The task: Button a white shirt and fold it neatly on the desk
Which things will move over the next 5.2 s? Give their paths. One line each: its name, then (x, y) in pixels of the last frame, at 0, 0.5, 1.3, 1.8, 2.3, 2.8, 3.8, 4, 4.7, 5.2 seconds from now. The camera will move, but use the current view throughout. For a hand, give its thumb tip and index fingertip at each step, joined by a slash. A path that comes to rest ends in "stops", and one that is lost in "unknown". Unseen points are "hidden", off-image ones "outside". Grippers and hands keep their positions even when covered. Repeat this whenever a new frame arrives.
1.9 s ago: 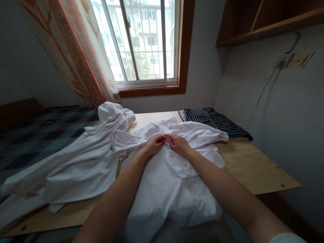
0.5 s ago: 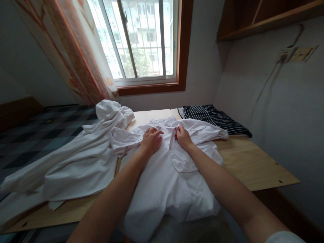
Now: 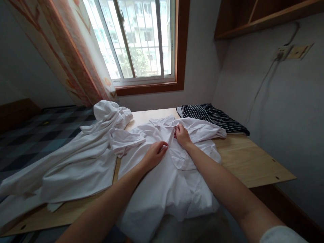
left hand: (167, 148)/(168, 148) (167, 146)/(166, 146) (161, 136)/(160, 136) (170, 147)/(167, 149) (165, 147)/(168, 148) (163, 147)/(167, 147) (168, 145)/(167, 150) (169, 146)/(168, 150) (170, 146)/(169, 152) (170, 145)/(166, 154)
right hand: (177, 128)/(175, 129) (176, 128)/(175, 130) (167, 153)/(168, 149) (173, 143)/(173, 146) (171, 144)/(172, 148) (172, 143)/(173, 147) (171, 146)/(170, 144) (171, 147)/(169, 145) (170, 149)/(169, 150) (171, 149)/(170, 151)

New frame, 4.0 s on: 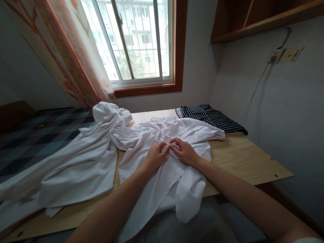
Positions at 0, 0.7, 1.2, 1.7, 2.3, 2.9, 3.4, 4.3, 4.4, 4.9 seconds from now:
white button-up shirt: (167, 166) (167, 166) (167, 166) (167, 166) (166, 168) (166, 165) (169, 175) (167, 184) (168, 188) (38, 110)
left hand: (169, 146)/(168, 151) (171, 146)/(170, 152) (171, 146)/(167, 154) (167, 146)/(166, 151) (164, 151)/(168, 153) (149, 143)/(142, 139) (160, 137)/(162, 139) (164, 150)/(158, 135) (154, 151)/(153, 132) (17, 37)/(21, 47)
right hand: (171, 147)/(169, 145) (171, 150)/(170, 150) (172, 149)/(171, 152) (176, 146)/(173, 145) (174, 162)/(171, 162) (201, 133)/(205, 130) (159, 167)/(156, 166) (167, 177)/(158, 165) (172, 166)/(164, 163) (185, 142)/(184, 148)

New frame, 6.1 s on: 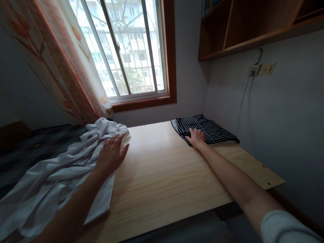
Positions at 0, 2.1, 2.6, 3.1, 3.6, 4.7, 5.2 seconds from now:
black shirt with white stripes: (205, 130) (169, 174) (164, 190) stops
left hand: (128, 145)/(125, 135) (126, 118)/(128, 120) (157, 147)/(162, 141) (157, 148)/(159, 146) (157, 152)/(160, 149) (161, 151)/(159, 151) (155, 152)/(160, 149)
right hand: (187, 136)/(190, 129) (197, 92)/(196, 94) (169, 145)/(164, 141) (162, 146)/(161, 144) (163, 150)/(163, 150) (162, 148)/(162, 150) (171, 140)/(171, 141)

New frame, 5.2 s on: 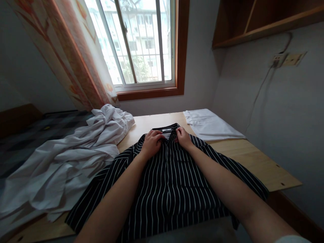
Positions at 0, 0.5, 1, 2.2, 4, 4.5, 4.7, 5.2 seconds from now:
black shirt with white stripes: (168, 179) (168, 177) (168, 177) (168, 169) (172, 162) stops
left hand: (160, 141)/(165, 139) (168, 142)/(169, 143) (170, 142)/(169, 142) (168, 150)/(168, 143) (165, 142)/(165, 141) stops
right hand: (177, 130)/(177, 132) (181, 127)/(181, 129) (179, 128)/(179, 129) (173, 150)/(173, 143) unknown

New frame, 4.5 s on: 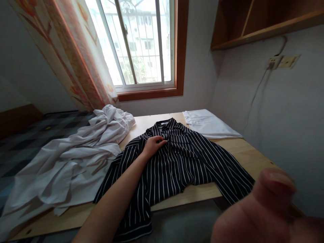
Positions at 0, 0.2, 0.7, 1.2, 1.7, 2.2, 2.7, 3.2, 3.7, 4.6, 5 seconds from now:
left hand: (167, 141)/(165, 141) (167, 140)/(165, 141) (166, 140)/(164, 143) (166, 141)/(166, 144) (165, 142)/(167, 143) (166, 141)/(166, 147) (166, 141)/(167, 145) (165, 142)/(166, 146) (166, 144)/(168, 145) (167, 142)/(166, 146) (157, 134)/(159, 137)

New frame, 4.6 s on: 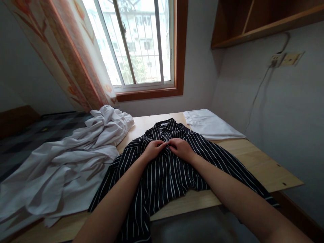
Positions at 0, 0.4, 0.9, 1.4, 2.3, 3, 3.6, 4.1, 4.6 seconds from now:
black shirt with white stripes: (169, 163) (169, 161) (169, 161) (169, 159) (170, 159) (171, 159) (171, 155) (171, 155) (165, 152)
left hand: (167, 143)/(167, 148) (157, 136)/(159, 139) (171, 147)/(173, 144) (168, 146)/(171, 144) (170, 146)/(168, 146) (173, 153)/(177, 154) (172, 145)/(173, 144) (170, 144)/(170, 143) (155, 133)/(153, 135)
right hand: (169, 147)/(167, 146) (172, 140)/(173, 141) (175, 136)/(177, 139) (177, 134)/(180, 137) (174, 138)/(177, 140) (188, 126)/(190, 128) (192, 124)/(194, 127) (192, 125)/(194, 127) (169, 149)/(166, 138)

